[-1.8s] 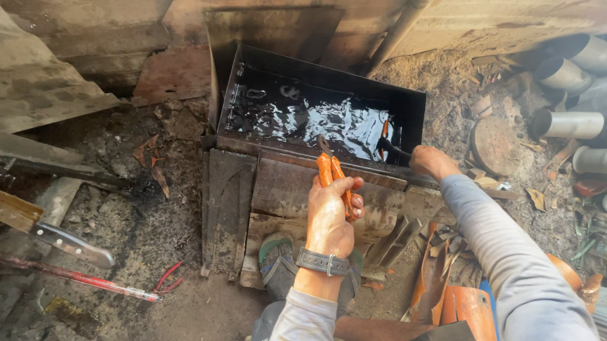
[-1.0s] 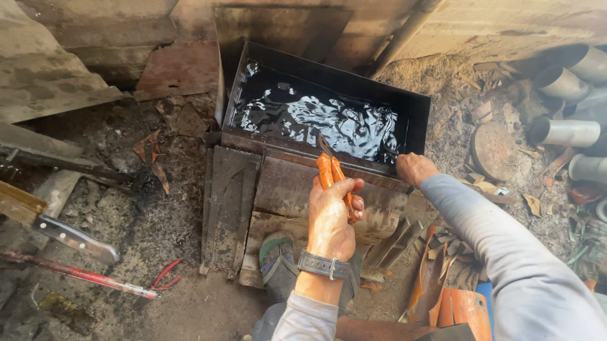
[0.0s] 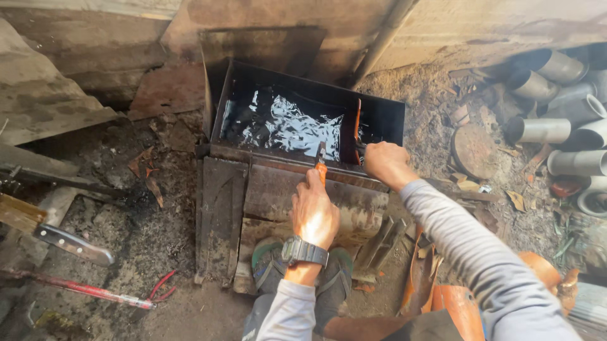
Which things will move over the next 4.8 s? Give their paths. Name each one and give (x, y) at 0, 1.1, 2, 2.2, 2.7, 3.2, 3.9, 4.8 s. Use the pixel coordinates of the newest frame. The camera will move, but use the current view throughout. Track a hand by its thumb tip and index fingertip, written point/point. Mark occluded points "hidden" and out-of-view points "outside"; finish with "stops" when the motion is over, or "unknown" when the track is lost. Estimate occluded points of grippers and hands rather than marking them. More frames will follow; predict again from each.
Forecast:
orange-handled pliers: (320, 169) (312, 128) (320, 128) (318, 128) (306, 126) (284, 124) (280, 139) (300, 173)
black metal tongs: (361, 147) (365, 177) (363, 176) (363, 175) (375, 178) (351, 194) (348, 199) (342, 187)
curved orange plastic piece: (354, 131) (332, 129) (337, 130) (335, 126) (321, 128) (313, 125) stops
left hand: (326, 204)/(314, 175) (308, 145)/(309, 126) (317, 139)/(313, 125) (312, 141)/(311, 125) (310, 137)/(308, 135) (289, 137)/(286, 135) (284, 156)/(279, 144) (299, 191)/(291, 170)
right hand: (373, 159)/(376, 157) (388, 205)/(383, 199) (381, 201)/(385, 199) (382, 202)/(385, 200) (391, 209)/(383, 201) (358, 212)/(343, 208) (354, 215)/(342, 212) (336, 208)/(331, 206)

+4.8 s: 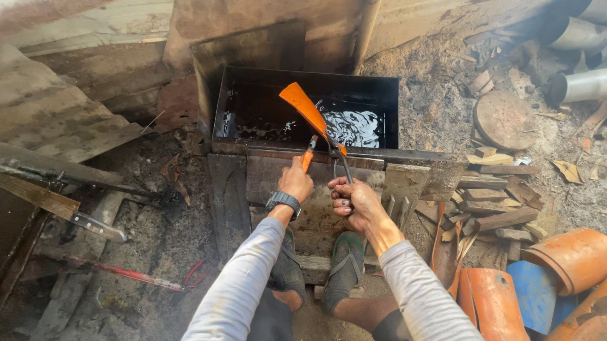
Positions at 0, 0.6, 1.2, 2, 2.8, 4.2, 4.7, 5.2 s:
orange-handled pliers: (307, 159) (314, 154) (316, 151) (319, 147) (325, 141) (319, 144) (322, 144) (315, 151)
black metal tongs: (342, 168) (337, 168) (337, 166) (335, 169) (363, 139) (344, 144) (352, 150) (358, 169)
left hand: (307, 175)/(299, 157) (313, 169)/(306, 155) (311, 166)/(312, 150) (316, 161)/(314, 143) (320, 148)/(318, 145) (322, 149)/(323, 148) (323, 148)/(322, 149) (312, 168)/(312, 152)
right hand: (338, 188)/(334, 186) (332, 188)/(329, 188) (336, 185)/(331, 182) (331, 191)/(327, 186) (388, 157)/(386, 139) (355, 160)/(360, 146) (366, 166)/(366, 157) (365, 186)/(366, 178)

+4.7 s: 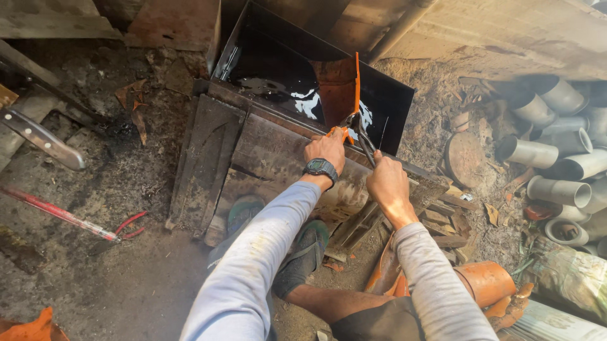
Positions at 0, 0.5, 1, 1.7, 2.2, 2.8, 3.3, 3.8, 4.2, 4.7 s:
orange-handled pliers: (340, 132) (332, 137) (322, 147) (302, 149) (296, 148) (295, 145) (296, 143) (278, 147) (287, 148) (286, 148)
black metal tongs: (368, 147) (378, 169) (366, 161) (342, 169) (327, 166) (329, 166) (328, 164) (322, 175) (331, 177) (327, 174)
curved orange plastic piece: (344, 93) (337, 92) (335, 89) (320, 89) (316, 90) (311, 90) (314, 91) (302, 102) (306, 97) (304, 95)
left hand: (340, 136)/(337, 136) (323, 154)/(328, 137) (312, 166)/(317, 146) (292, 171)/(296, 148) (287, 168)/(289, 143) (282, 167)/(286, 140) (291, 163)/(285, 140) (270, 155)/(264, 148) (282, 157)/(274, 150) (279, 159)/(271, 151)
right hand: (379, 167)/(379, 158) (380, 188)/(383, 180) (376, 174)/(372, 166) (348, 194)/(348, 186) (331, 181)/(326, 181) (328, 179)/(322, 192) (326, 180)/(323, 194) (321, 192)/(321, 202) (336, 192)/(328, 194) (328, 182)/(321, 184)

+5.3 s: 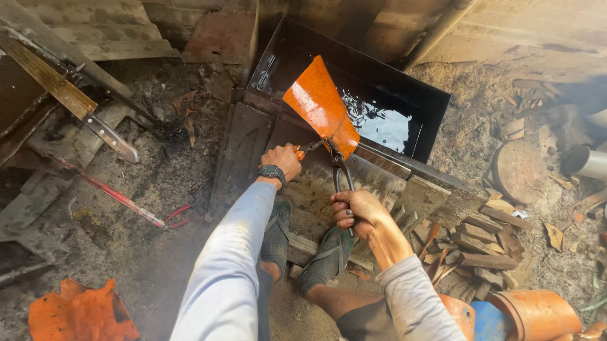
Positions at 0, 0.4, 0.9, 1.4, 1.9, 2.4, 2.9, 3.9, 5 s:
orange-handled pliers: (299, 152) (300, 149) (300, 150) (285, 145) (303, 147) (301, 149) (284, 149) (283, 150) (391, 124)
black metal tongs: (341, 177) (351, 177) (356, 185) (471, 198) (343, 179) (330, 170) (325, 177) (333, 189) (425, 171)
curved orange plastic piece: (322, 108) (322, 104) (324, 106) (315, 101) (318, 98) (314, 97) (308, 104) (311, 111) (382, 97)
left hand: (294, 158)/(289, 152) (296, 156)/(292, 150) (295, 155)/(291, 148) (282, 155)/(276, 149) (298, 156)/(293, 151) (296, 157)/(290, 151) (278, 154)/(274, 147) (279, 154)/(276, 145) (393, 127)/(385, 119)
right hand: (339, 196)/(337, 199) (349, 198)/(346, 201) (353, 202)/(348, 207) (454, 212)/(436, 210) (344, 185)/(339, 175) (329, 178)/(325, 175) (320, 190)/(323, 194) (330, 209)/(327, 210) (426, 172)/(416, 162)

